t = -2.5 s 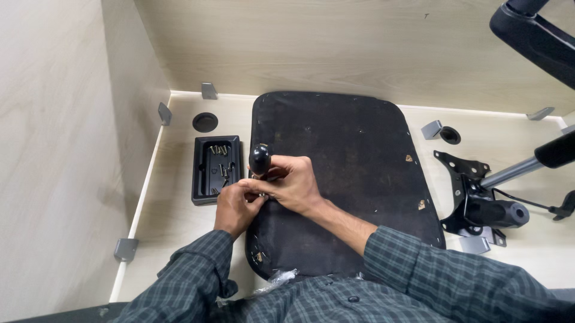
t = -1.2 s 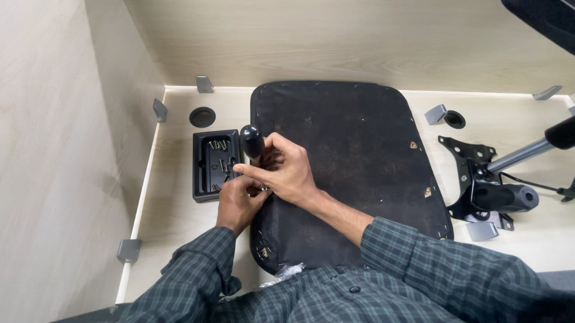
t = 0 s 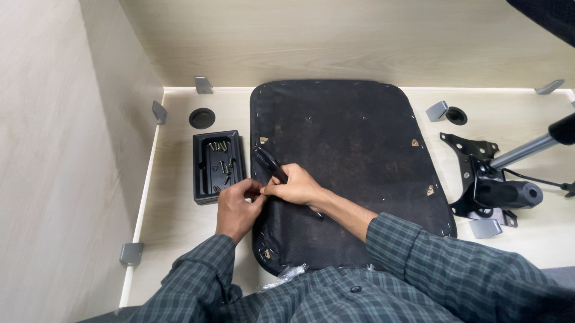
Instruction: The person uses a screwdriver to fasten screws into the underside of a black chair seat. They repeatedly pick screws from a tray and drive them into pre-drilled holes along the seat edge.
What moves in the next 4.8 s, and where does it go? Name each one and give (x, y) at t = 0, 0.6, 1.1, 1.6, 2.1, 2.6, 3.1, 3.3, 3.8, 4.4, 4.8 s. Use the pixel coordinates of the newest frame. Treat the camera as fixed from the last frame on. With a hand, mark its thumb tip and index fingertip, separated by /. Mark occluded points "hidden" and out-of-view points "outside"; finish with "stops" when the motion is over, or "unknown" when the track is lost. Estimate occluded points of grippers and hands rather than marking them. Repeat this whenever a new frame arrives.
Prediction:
black-handled screwdriver: (279, 174) (279, 173) (279, 173) (278, 173) (279, 173) (277, 155) (269, 142) (274, 142) (271, 150) (264, 152) (265, 151)
right hand: (264, 190)/(278, 193) (266, 189)/(280, 186) (265, 189)/(280, 188) (265, 188)/(279, 188) (264, 189)/(278, 188) (271, 150)/(271, 161) (258, 148)/(262, 141) (261, 151)/(261, 144) (258, 161)/(261, 154) (259, 168)/(254, 155) (257, 172)/(258, 159)

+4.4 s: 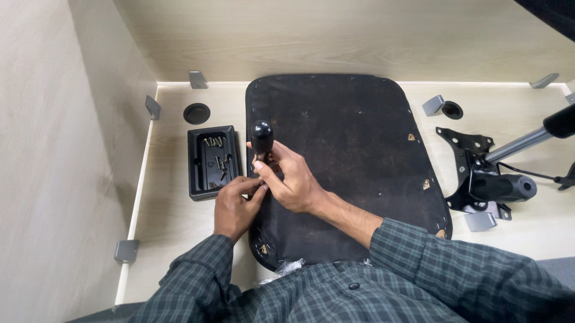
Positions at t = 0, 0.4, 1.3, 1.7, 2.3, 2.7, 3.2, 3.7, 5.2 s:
black-handled screwdriver: (262, 149) (263, 148) (260, 152) (267, 143) (274, 171) (275, 170) (275, 171) (273, 163) (253, 149)
right hand: (257, 165)/(252, 152) (255, 170)/(257, 156) (249, 168)/(254, 161) (258, 149)/(263, 147) (263, 185)/(275, 187) (263, 184)/(275, 187) (264, 187)/(276, 187) (263, 170)/(267, 176) (249, 164)/(253, 154)

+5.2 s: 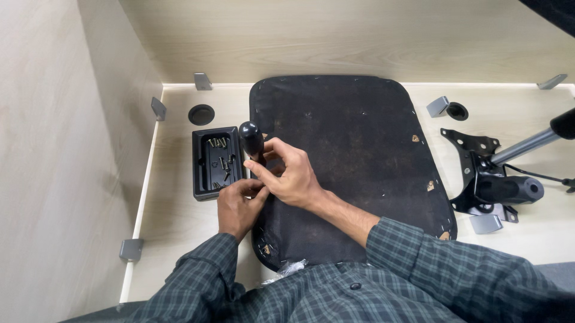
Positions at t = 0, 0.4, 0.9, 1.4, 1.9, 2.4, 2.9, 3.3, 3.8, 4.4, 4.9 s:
black-handled screwdriver: (254, 150) (259, 144) (263, 140) (262, 153) (259, 155) (260, 145) (275, 174) (276, 174) (276, 174) (275, 174) (277, 163)
right hand: (251, 165)/(254, 155) (257, 160)/(254, 151) (260, 157)/(253, 142) (250, 170)/(255, 159) (245, 170)/(262, 161) (248, 161)/(256, 156) (262, 189)/(277, 191) (264, 190)/(278, 191) (264, 190)/(278, 192) (264, 188)/(275, 191) (269, 168)/(274, 178)

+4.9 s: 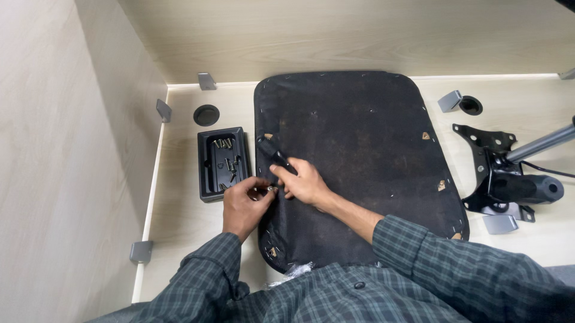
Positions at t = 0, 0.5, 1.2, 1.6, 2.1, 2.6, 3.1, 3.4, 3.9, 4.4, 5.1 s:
black-handled screwdriver: (282, 162) (279, 144) (276, 145) (269, 154) (260, 152) (256, 153) (260, 155) (284, 136) (279, 173) (281, 174) (299, 139)
right hand: (274, 167)/(279, 177) (265, 155)/(266, 160) (262, 157)/(268, 166) (261, 166)/(264, 171) (260, 170)/(256, 165) (250, 171)/(259, 162) (249, 171)/(264, 163) (272, 142)/(277, 153) (269, 188)/(282, 191) (272, 189)/(282, 192) (283, 147)/(281, 153)

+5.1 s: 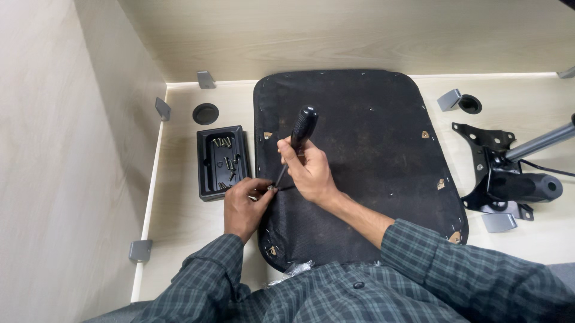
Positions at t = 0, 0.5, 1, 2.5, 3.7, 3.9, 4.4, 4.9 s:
black-handled screwdriver: (298, 139) (279, 146) (271, 154) (261, 156) (264, 153) (260, 158) (259, 161) (262, 153)
right hand: (283, 147)/(281, 152) (264, 159)/(269, 166) (257, 167)/(263, 170) (258, 172)/(261, 163) (264, 174)/(258, 163) (256, 178)/(258, 168) (257, 178)/(258, 171) (262, 173)/(261, 166)

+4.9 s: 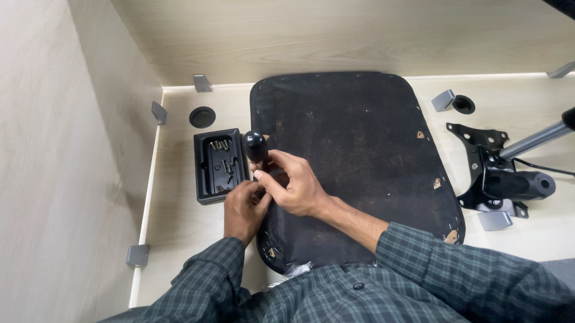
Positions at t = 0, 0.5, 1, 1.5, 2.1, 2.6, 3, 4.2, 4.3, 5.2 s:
black-handled screwdriver: (257, 154) (260, 149) (279, 171) (277, 172) (278, 171) (281, 172) (280, 171) (267, 145) (269, 145) (258, 158)
right hand: (257, 175)/(257, 167) (259, 170)/(260, 164) (268, 188)/(277, 189) (270, 191)/(275, 192) (272, 190)/(277, 191) (268, 187)/(278, 190) (268, 187)/(277, 191) (258, 165)/(261, 161) (259, 164)/(263, 159) (251, 180)/(258, 172)

